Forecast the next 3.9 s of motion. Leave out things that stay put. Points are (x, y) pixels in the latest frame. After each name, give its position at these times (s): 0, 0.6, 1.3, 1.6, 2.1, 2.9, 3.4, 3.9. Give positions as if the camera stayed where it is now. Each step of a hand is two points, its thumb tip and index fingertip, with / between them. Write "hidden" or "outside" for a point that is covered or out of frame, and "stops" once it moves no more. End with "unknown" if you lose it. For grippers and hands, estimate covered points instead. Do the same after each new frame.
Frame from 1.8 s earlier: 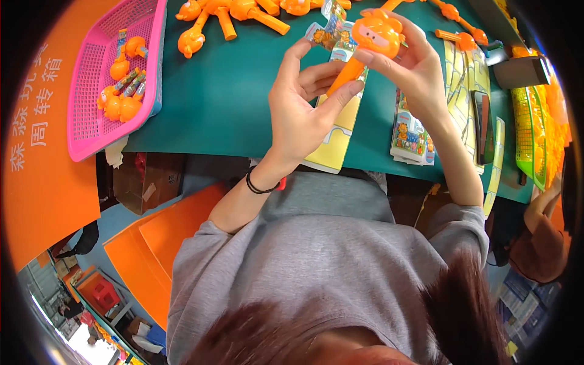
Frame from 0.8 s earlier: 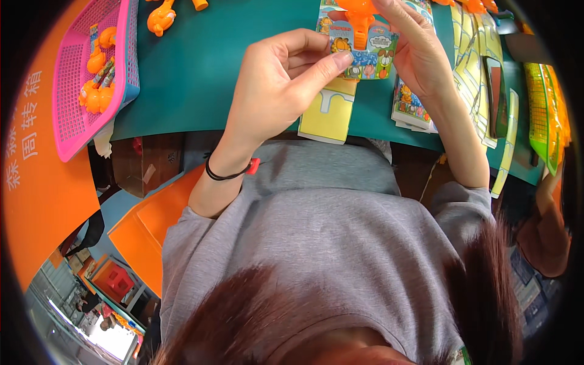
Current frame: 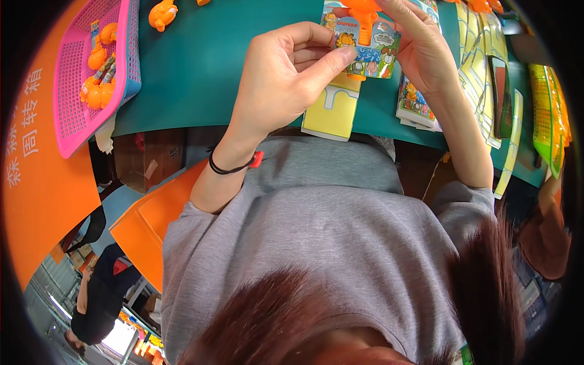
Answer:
orange cat toy with handle: (365, 24) (364, 25) (352, 24) (348, 21) (349, 15) (344, 34) (338, 21) (347, 38)
colorful cartoon sticker: (367, 55) (367, 56) (351, 51) (338, 41) (318, 7) (313, 20) (300, 8) (316, 42)
left hand: (353, 55)/(346, 46) (355, 59)/(341, 49) (360, 47)/(313, 6) (347, 39)/outside (303, 34)/(285, 23) (305, 25)/outside (311, 18)/outside (319, 57)/(326, 25)
right hand: outside outside (356, 3)/outside (358, 10)/outside (355, 45)/(359, 5) (381, 15)/(338, 42) (378, 16)/(341, 13) (380, 11)/(349, 35)

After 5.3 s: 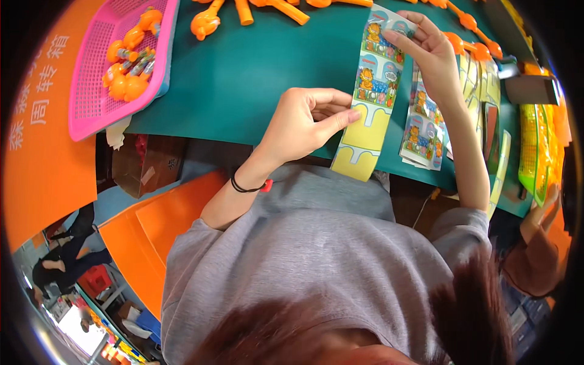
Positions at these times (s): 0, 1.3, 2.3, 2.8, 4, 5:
orange cat toy with handle: hidden hidden hidden hidden (382, 62) (391, 80)
colorful cartoon sticker: (378, 82) (368, 71) (366, 75) hidden (332, 37) (393, 104)
colorful cartoon sticker: (385, 38) (366, 37) (360, 43) (370, 37) (370, 37) hidden
yellow sticker backing strip: (372, 108) (364, 101) (368, 109) (375, 99) (374, 129) (374, 129)
left hand: (360, 119)/(358, 108) (352, 97)/(355, 91) (353, 114)/(347, 104) (373, 119)/(373, 107) (354, 78)/(329, 50) (379, 101)/(377, 93)
right hand: (393, 37)/(392, 15) (396, 64)/(390, 60) (363, 90)/(365, 82) (437, 60)/(436, 53) (412, 56)/(385, 38) (410, 46)/(388, 47)

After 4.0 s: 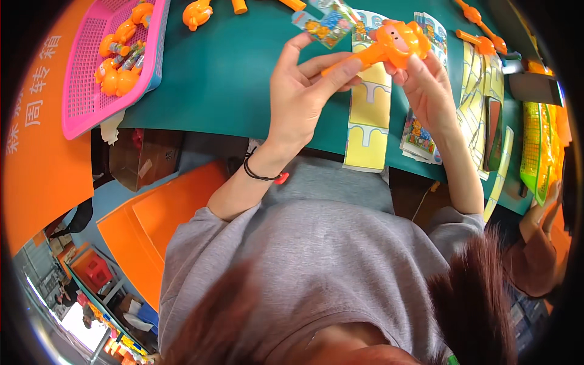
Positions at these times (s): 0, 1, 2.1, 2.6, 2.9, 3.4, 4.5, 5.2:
orange cat toy with handle: (381, 50) (391, 68) (390, 73) stops
colorful cartoon sticker: (328, 23) (389, 91) (385, 93) stops
left hand: (352, 66)/(325, 37) (378, 90)/(376, 82) (371, 90)/(372, 80) (377, 92)/(374, 83) (378, 94)/(375, 86) stops
right hand: (414, 44)/(385, 26) (411, 34)/(388, 35) (405, 31)/(386, 40) (403, 30)/(383, 40) (403, 32)/(382, 41) (399, 33)/(380, 43) (396, 34)/(374, 40) (403, 34)/(375, 39)

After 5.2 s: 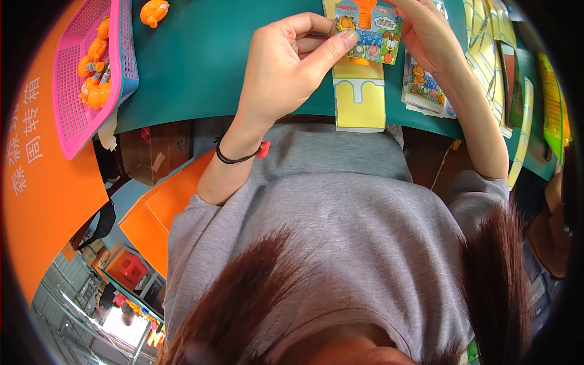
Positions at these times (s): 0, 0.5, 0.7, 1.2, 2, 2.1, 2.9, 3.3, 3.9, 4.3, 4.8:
orange cat toy with handle: (365, 14) (362, 13) (361, 14) (358, 12) (358, 5) (354, 2) (333, 4) outside outside outside outside
colorful cartoon sticker: (368, 40) (366, 39) (366, 40) (361, 40) (359, 36) (353, 34) (299, 9) outside outside outside outside
left hand: (353, 38)/(350, 35) (351, 40)/(346, 35) (351, 40)/(344, 35) (358, 49)/(343, 39) (356, 44)/(324, 17) (366, 77)/outside (345, 19)/outside (315, 10)/(303, 13) (335, 6)/outside (349, 14)/(287, 3) (345, 14)/(277, 5)
right hand: outside outside outside outside outside outside (376, 28)/outside (377, 18)/outside (378, 8)/outside (378, 10)/outside outside/(354, 3)

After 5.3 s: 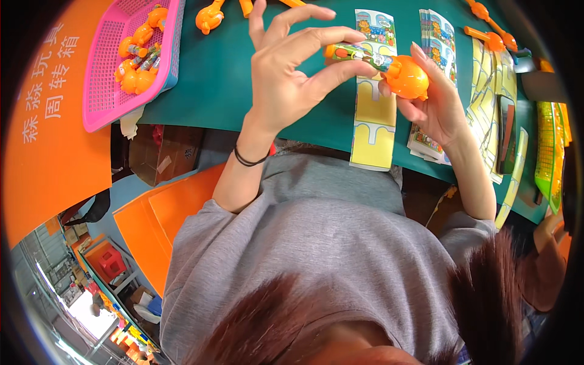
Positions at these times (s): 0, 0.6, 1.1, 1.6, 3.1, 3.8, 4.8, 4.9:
orange cat toy with handle: (387, 68) (377, 73) (382, 69) (359, 78) (123, 57) stops
colorful cartoon sticker: (359, 57) (352, 77) (358, 73) (341, 82) (134, 56) stops
colorful cartoon sticker: (375, 26) (375, 26) (375, 26) (375, 26) (366, 52) (368, 48) (334, 28) (288, 16)
yellow sticker backing strip: (375, 99) (375, 99) (375, 99) (375, 99) (372, 112) stops
left hand: (368, 62)/(352, 31) (349, 86)/(362, 62) (363, 77)/(367, 69) (342, 59)/(343, 72) (365, 79)/(370, 72) (367, 81)/(373, 73) (317, 41)/(324, 42) (277, 31)/(282, 31)
right hand: (425, 56)/(384, 60) (414, 53)/(381, 52) (403, 60)/(383, 50) (384, 71)/(365, 55) (381, 71)/(377, 61) (381, 63)/(375, 55) (355, 68)/(345, 50) (339, 39)/(330, 6)

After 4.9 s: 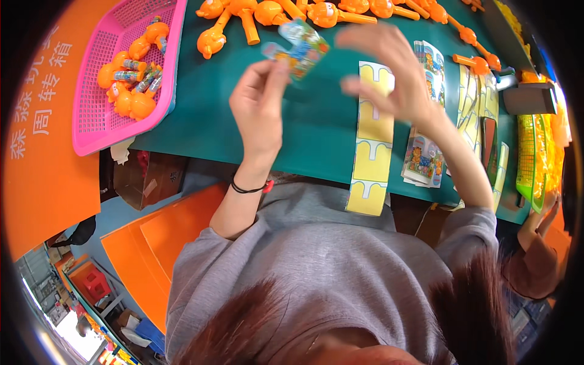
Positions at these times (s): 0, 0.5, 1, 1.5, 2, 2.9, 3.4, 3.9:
orange cat toy with handle: hidden (367, 40) (406, 78) (394, 99) (388, 101) (380, 103) stops
colorful cartoon sticker: (297, 50) (309, 33) (375, 61) (392, 128) (385, 123) (375, 120) stops
left hand: (285, 64)/(289, 64) (343, 92)/(304, 48) (385, 116)/(360, 77) (381, 131)/(376, 124) (371, 123)/(370, 116) (364, 117)/(359, 114) stops
right hand: (344, 76)/(340, 43) (409, 39)/(368, 17) (445, 71)/(416, 50) (422, 69)/(394, 47) (403, 70)/(380, 54) (393, 70)/(376, 60) stops

